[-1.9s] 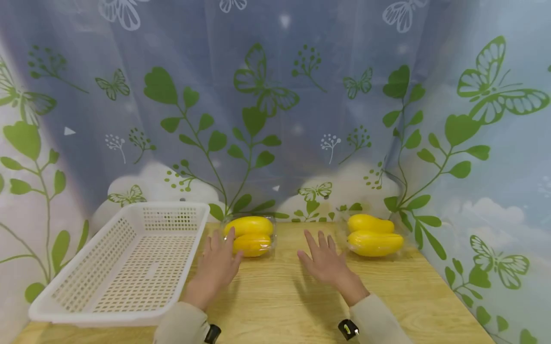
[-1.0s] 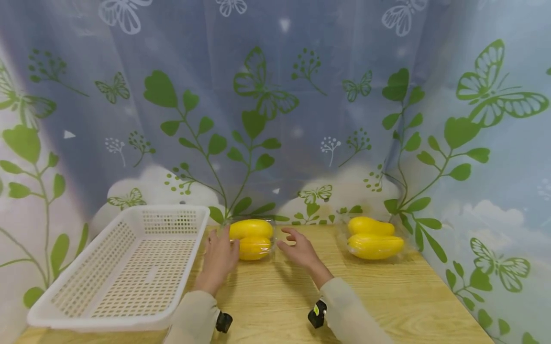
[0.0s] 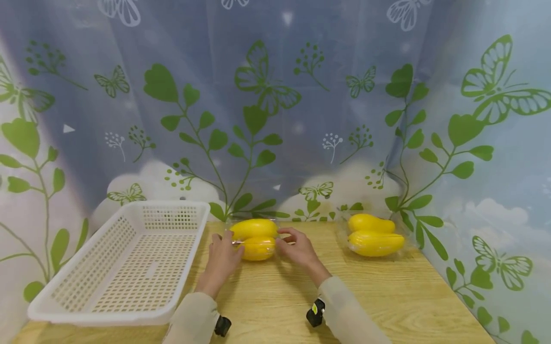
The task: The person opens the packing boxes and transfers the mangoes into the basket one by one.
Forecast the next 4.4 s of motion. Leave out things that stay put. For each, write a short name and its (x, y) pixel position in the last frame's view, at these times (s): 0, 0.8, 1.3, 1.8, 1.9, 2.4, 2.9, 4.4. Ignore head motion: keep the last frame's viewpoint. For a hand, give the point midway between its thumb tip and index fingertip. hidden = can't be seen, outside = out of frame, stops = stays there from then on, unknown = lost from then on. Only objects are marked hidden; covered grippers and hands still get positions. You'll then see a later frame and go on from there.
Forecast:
clear plastic clamshell box: (254, 240) (266, 253) (268, 254) (269, 255) (269, 255) (269, 256) (270, 259) (271, 263)
orange-yellow mango: (256, 248) (268, 264) (270, 265) (271, 266) (271, 266) (271, 266) (271, 270) (272, 275)
bright yellow mango: (253, 229) (265, 241) (268, 243) (268, 244) (268, 244) (268, 244) (269, 246) (270, 252)
left hand: (241, 236) (252, 251) (255, 253) (254, 253) (253, 253) (254, 254) (254, 257) (258, 258)
right hand: (277, 233) (289, 247) (292, 248) (292, 249) (291, 248) (293, 249) (293, 251) (286, 261)

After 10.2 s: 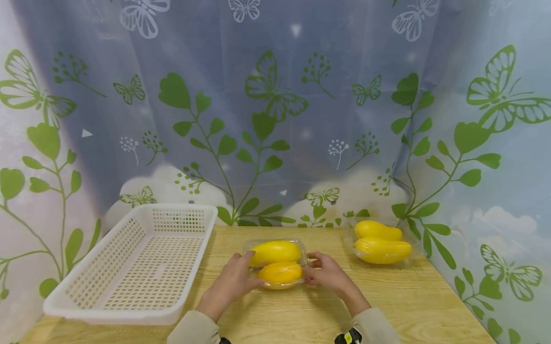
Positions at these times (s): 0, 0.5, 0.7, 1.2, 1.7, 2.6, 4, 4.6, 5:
left hand: (262, 263) (262, 263) (263, 265) (264, 266) (263, 266) (257, 261) (262, 248) (275, 263) (283, 269)

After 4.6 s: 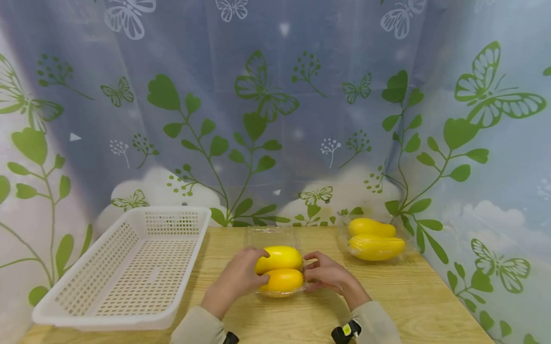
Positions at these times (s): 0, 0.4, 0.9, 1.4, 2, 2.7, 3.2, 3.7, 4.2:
left hand: (270, 264) (278, 269) (283, 273) stops

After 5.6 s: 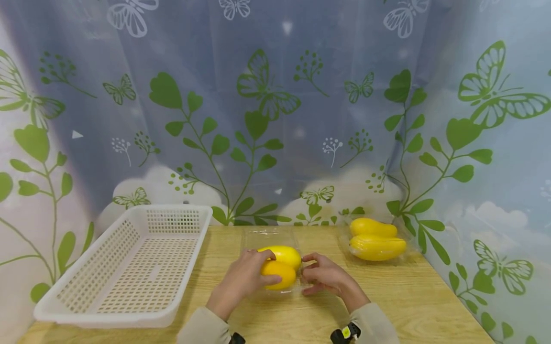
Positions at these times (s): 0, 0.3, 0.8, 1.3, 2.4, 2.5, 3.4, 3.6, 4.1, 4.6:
orange-yellow mango: (275, 275) (270, 281) (271, 278) (268, 269) (260, 264) (257, 264) (228, 244) (220, 239) (197, 231) (182, 229)
left hand: (279, 266) (277, 270) (277, 268) (273, 262) (265, 256) (262, 256) (235, 237) (228, 232) (205, 223) (191, 221)

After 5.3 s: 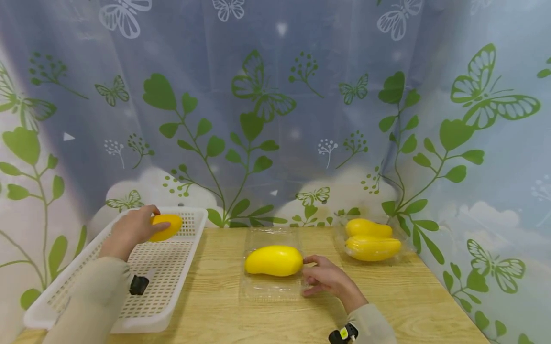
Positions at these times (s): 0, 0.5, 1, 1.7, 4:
orange-yellow mango: (162, 227) (152, 231) (145, 237) (144, 242) (144, 242)
left hand: (169, 219) (162, 221) (155, 227) (152, 232) (172, 213)

